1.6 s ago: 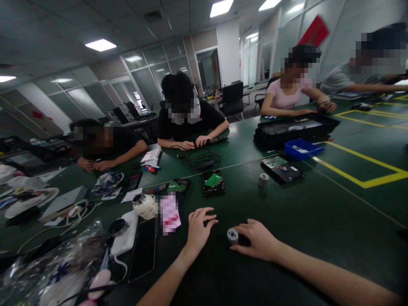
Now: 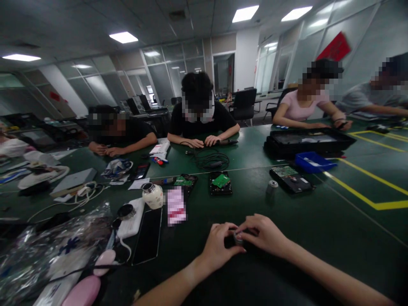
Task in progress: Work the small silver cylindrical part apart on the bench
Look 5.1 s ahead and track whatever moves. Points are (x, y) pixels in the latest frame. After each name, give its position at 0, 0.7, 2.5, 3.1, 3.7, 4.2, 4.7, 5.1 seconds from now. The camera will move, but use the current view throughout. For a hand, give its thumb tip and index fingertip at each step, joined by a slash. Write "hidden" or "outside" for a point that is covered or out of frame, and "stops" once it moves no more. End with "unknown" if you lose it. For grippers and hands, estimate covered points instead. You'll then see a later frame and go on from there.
right hand: (238, 234)/(236, 233) (241, 227)/(239, 225) (301, 281)/(309, 292) (239, 236)/(238, 235) (252, 222)/(248, 221) (240, 233)/(237, 233) stops

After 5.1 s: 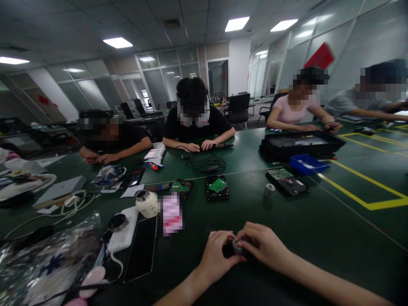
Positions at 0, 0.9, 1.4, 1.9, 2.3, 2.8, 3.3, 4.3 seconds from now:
right hand: (239, 243)/(237, 244) (239, 246)/(235, 240) (248, 225)/(246, 220) (246, 228)/(242, 223) (239, 247)/(236, 243) (238, 254)/(232, 236) (247, 247)/(242, 240) (246, 232)/(245, 228)

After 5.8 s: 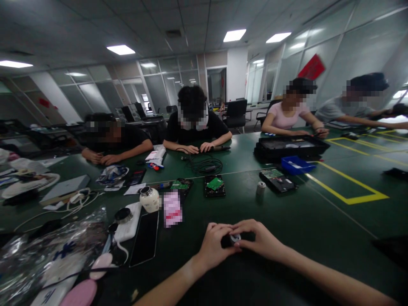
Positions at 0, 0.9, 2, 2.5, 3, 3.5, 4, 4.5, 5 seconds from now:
small silver cylindrical part: (235, 241) outside outside outside outside outside outside outside outside
left hand: (242, 255)/(238, 236) outside outside outside outside outside outside stops
right hand: (236, 246)/(231, 235) outside outside outside outside outside outside (260, 278)/(252, 268) (255, 298)/(251, 290)

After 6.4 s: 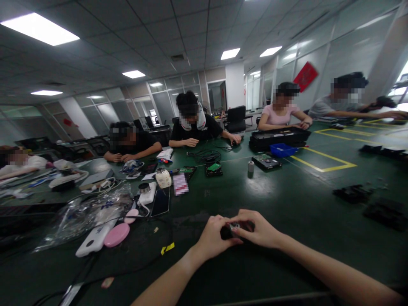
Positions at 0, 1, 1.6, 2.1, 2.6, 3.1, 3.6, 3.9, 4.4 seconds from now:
left hand: (243, 245)/(237, 225) (243, 245)/(231, 230) stops
right hand: (234, 229)/(229, 224) (234, 227)/(233, 227) (234, 227)/(230, 226) (240, 212)/(238, 211) (237, 214)/(235, 214) (233, 222)/(231, 223) (231, 225)/(231, 226) (240, 208)/(240, 223) (242, 208)/(239, 222)

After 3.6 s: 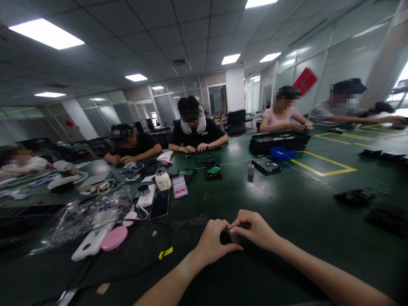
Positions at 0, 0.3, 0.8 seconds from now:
right hand: (231, 229)/(231, 230) (240, 212)/(240, 227) (242, 212)/(239, 226)

